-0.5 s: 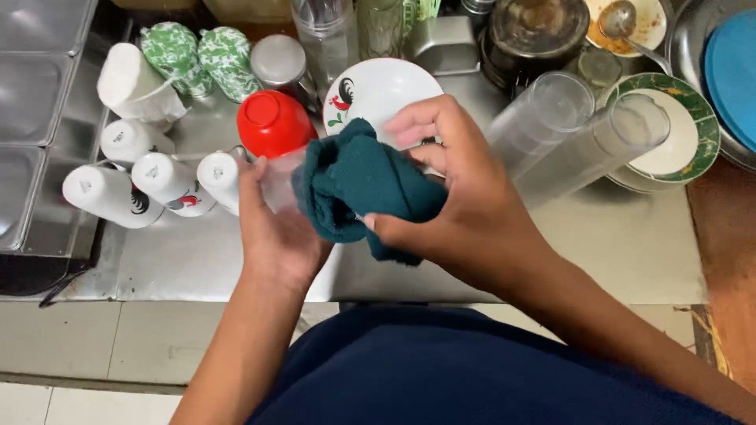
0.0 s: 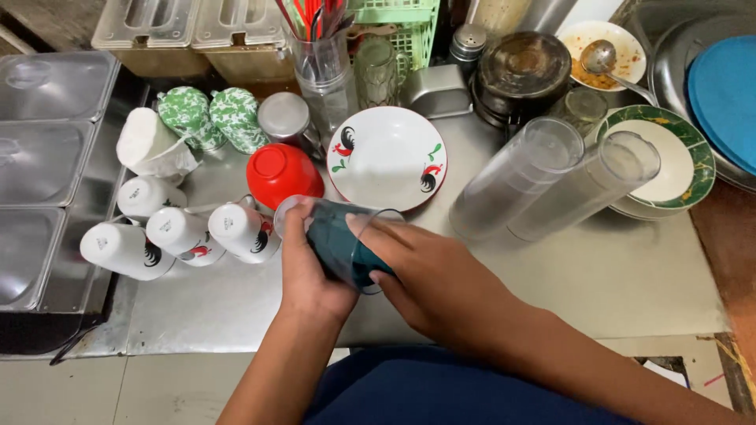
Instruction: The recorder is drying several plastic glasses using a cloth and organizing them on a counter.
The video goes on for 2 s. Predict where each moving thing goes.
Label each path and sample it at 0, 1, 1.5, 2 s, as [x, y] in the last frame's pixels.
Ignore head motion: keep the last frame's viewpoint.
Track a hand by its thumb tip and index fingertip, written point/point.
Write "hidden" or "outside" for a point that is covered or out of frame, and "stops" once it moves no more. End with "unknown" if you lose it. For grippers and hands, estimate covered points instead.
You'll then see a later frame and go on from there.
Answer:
clear plastic glass: [337, 242] [376, 214] [361, 236] [352, 232]
dark teal cloth: [343, 246] [373, 213] [367, 239] [376, 243]
left hand: [303, 202]/[325, 204] [332, 172]/[356, 177] [329, 188]/[346, 190] [304, 189]/[331, 194]
right hand: [377, 284]/[353, 224] [377, 252]/[371, 183] [370, 274]/[366, 206] [412, 269]/[380, 220]

